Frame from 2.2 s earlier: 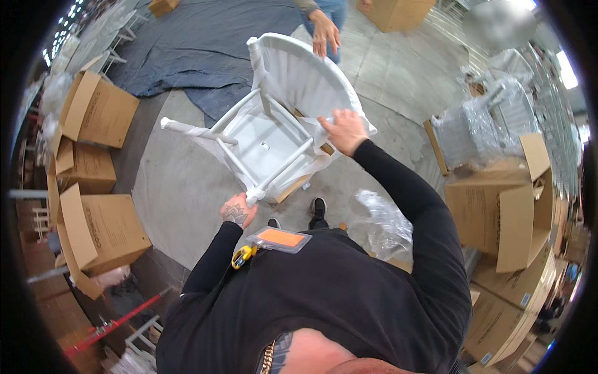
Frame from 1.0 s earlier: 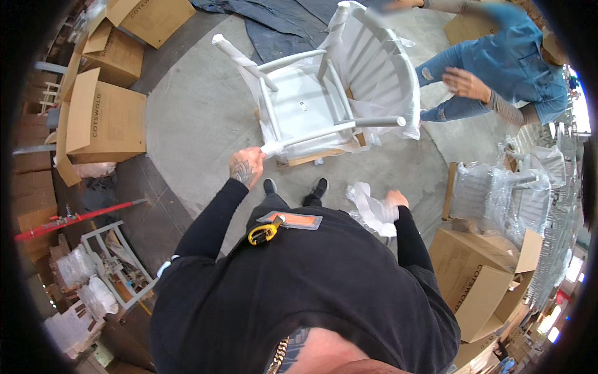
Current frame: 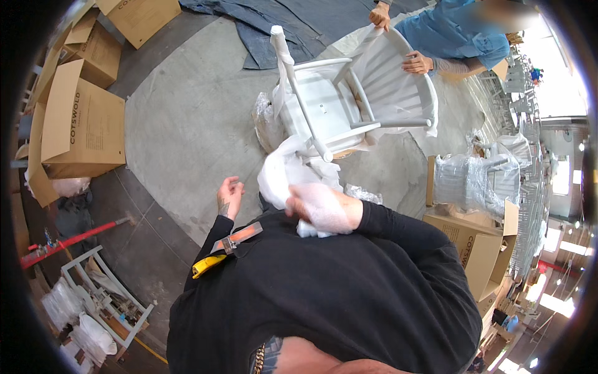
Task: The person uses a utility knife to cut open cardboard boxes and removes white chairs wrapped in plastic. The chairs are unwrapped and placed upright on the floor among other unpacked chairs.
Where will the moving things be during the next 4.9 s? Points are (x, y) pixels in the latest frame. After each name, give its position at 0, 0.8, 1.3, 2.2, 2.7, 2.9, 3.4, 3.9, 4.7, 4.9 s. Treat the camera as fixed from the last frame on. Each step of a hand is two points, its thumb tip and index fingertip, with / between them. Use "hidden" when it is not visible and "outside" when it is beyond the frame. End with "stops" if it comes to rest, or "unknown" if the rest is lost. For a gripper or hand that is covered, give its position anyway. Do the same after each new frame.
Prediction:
white spindle-back chair: (322, 110) (329, 107) (325, 102) (332, 95) (336, 97) (349, 84) (341, 12) outside outside outside
white foam leg wrap: (285, 178) (298, 165) (329, 165) (308, 211) hidden hidden hidden hidden hidden hidden
white foam leg wrap: (283, 58) (288, 45) (275, 49) (281, 88) (281, 88) (281, 88) hidden hidden hidden hidden
left hand: (242, 182)/(240, 177) (289, 73)/(297, 62) (264, 41)/(263, 39) (276, 64)/(278, 54) (292, 53)/(289, 52) (303, 29)/(300, 29) outside unknown
right hand: (294, 195)/(295, 199) (336, 142)/(332, 152) (326, 159)/(329, 152) (367, 153)/(369, 156) (368, 125)/(368, 129) (394, 117)/(395, 122) (488, 107)/(483, 102) (479, 63)/(472, 54) outside unknown

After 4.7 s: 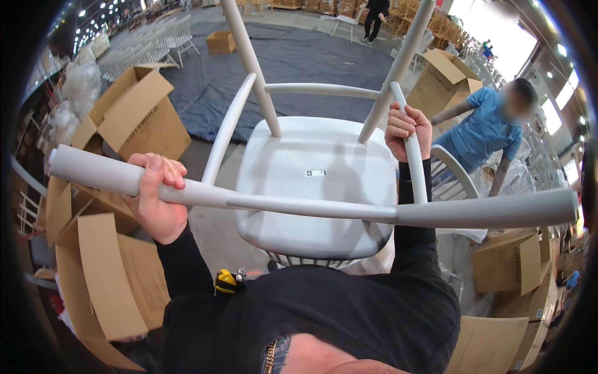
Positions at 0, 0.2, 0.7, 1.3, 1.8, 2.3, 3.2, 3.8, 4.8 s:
white spindle-back chair: (316, 185) (292, 131) (299, 79) (299, 36) (316, 21) (341, 3) outside outside (379, 2)
left hand: (154, 159)/(156, 171) (142, 107)/(145, 112) (298, 98)/(290, 92) (287, 22)/(282, 22) (299, 0)/(295, 1) outside outside outside (362, 6)/(363, 8)
right hand: (409, 107)/(403, 106) (381, 57)/(375, 56) (296, 31)/(299, 34) outside/(281, 2) (391, 72)/(392, 79) (403, 33)/(399, 37) (415, 9)/(415, 12) (419, 7)/(420, 9) outside

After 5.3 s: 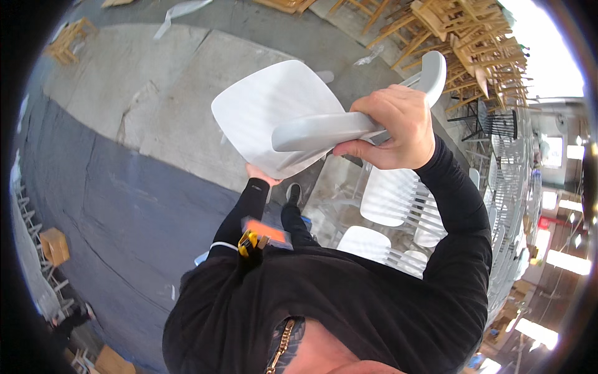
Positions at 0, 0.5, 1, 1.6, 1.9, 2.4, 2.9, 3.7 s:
white spindle-back chair: (278, 114) (313, 120) (335, 119) (345, 151) (346, 159) (337, 196) (331, 228) (331, 228)
left hand: (248, 155)/(270, 154) (289, 156)/(301, 163) (375, 184)/(370, 159) (387, 218)/(389, 196) (387, 225)/(388, 204) (389, 232)/(388, 221) (360, 264)/(356, 241) (271, 352)/(270, 347)
right hand: (348, 150)/(361, 115) (371, 155)/(373, 137) (376, 185)/(375, 172) (384, 210)/(395, 192) (381, 230)/(395, 221) (219, 325)/(217, 324) (192, 326)/(191, 323) outside

